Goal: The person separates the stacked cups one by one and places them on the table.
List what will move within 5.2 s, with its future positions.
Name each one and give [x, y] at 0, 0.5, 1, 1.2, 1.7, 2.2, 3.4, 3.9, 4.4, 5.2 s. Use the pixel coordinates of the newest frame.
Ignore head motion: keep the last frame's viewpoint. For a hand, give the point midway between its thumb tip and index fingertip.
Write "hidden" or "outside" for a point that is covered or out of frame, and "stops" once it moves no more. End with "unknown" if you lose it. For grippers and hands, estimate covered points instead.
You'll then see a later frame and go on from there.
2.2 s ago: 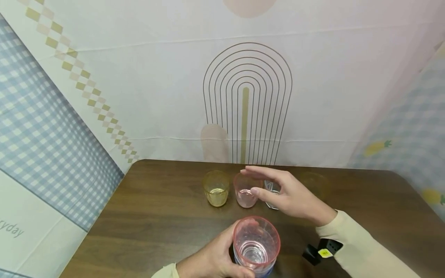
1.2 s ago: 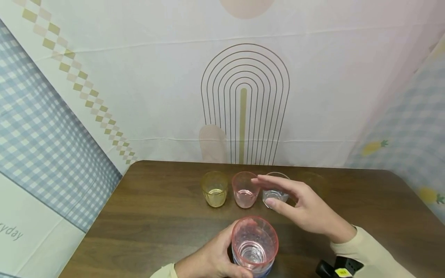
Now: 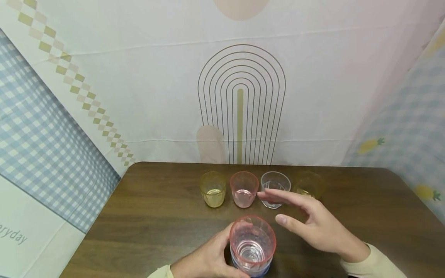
pink translucent cup: [252, 243] [252, 243] [252, 243] [252, 243] [252, 243] [252, 243] [252, 243] [255, 238] [261, 232] [275, 225]
right hand: [272, 204] [272, 208] [271, 213] [271, 213] [270, 217] [266, 229] [258, 239] [262, 235] [268, 229] [285, 222]

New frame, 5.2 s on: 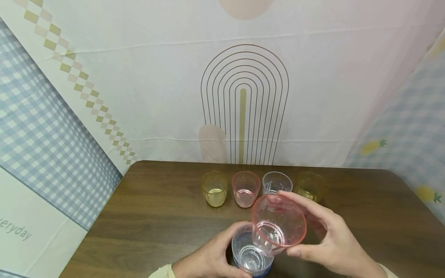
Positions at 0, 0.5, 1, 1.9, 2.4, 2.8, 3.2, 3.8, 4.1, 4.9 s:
pink translucent cup: [277, 225] [293, 222] [298, 222] [309, 227] [312, 229] [315, 231] [318, 233] [320, 231] stops
right hand: [288, 221] [303, 218] [308, 218] [316, 222] [317, 226] [321, 228] [324, 230] [329, 229] [334, 224] [338, 218]

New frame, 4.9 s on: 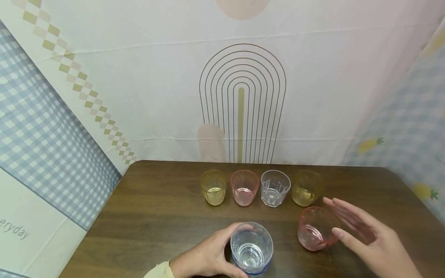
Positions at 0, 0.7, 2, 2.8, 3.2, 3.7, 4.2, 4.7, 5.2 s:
right hand: [335, 215] [325, 216] [299, 222] [286, 231] [277, 236] [272, 241] [266, 244] [261, 244] [258, 244]

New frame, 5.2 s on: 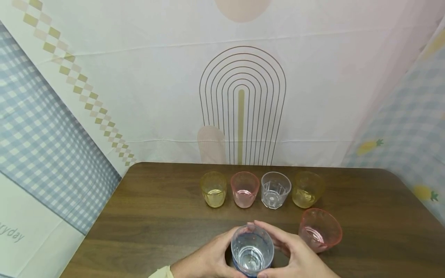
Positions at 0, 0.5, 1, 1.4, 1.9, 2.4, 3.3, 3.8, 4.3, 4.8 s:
clear plastic cup: [252, 249] [252, 249] [253, 248] [261, 238] [279, 225] [284, 219] [282, 220] [282, 222] [280, 220] [277, 223]
right hand: [259, 246] [259, 245] [260, 243] [270, 234] [287, 221] [292, 213] [286, 214] [283, 215] [280, 213] [278, 215]

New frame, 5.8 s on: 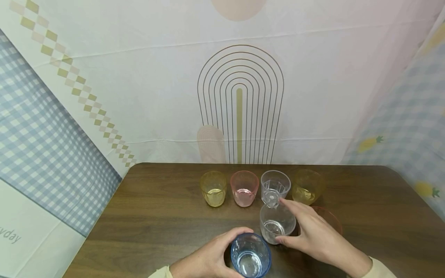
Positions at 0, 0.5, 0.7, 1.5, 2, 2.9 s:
blue translucent cup: [250, 256] [250, 255] [251, 255] [244, 253] [237, 245] [238, 230]
left hand: [252, 254] [251, 254] [251, 254] [245, 252] [240, 244] [240, 227]

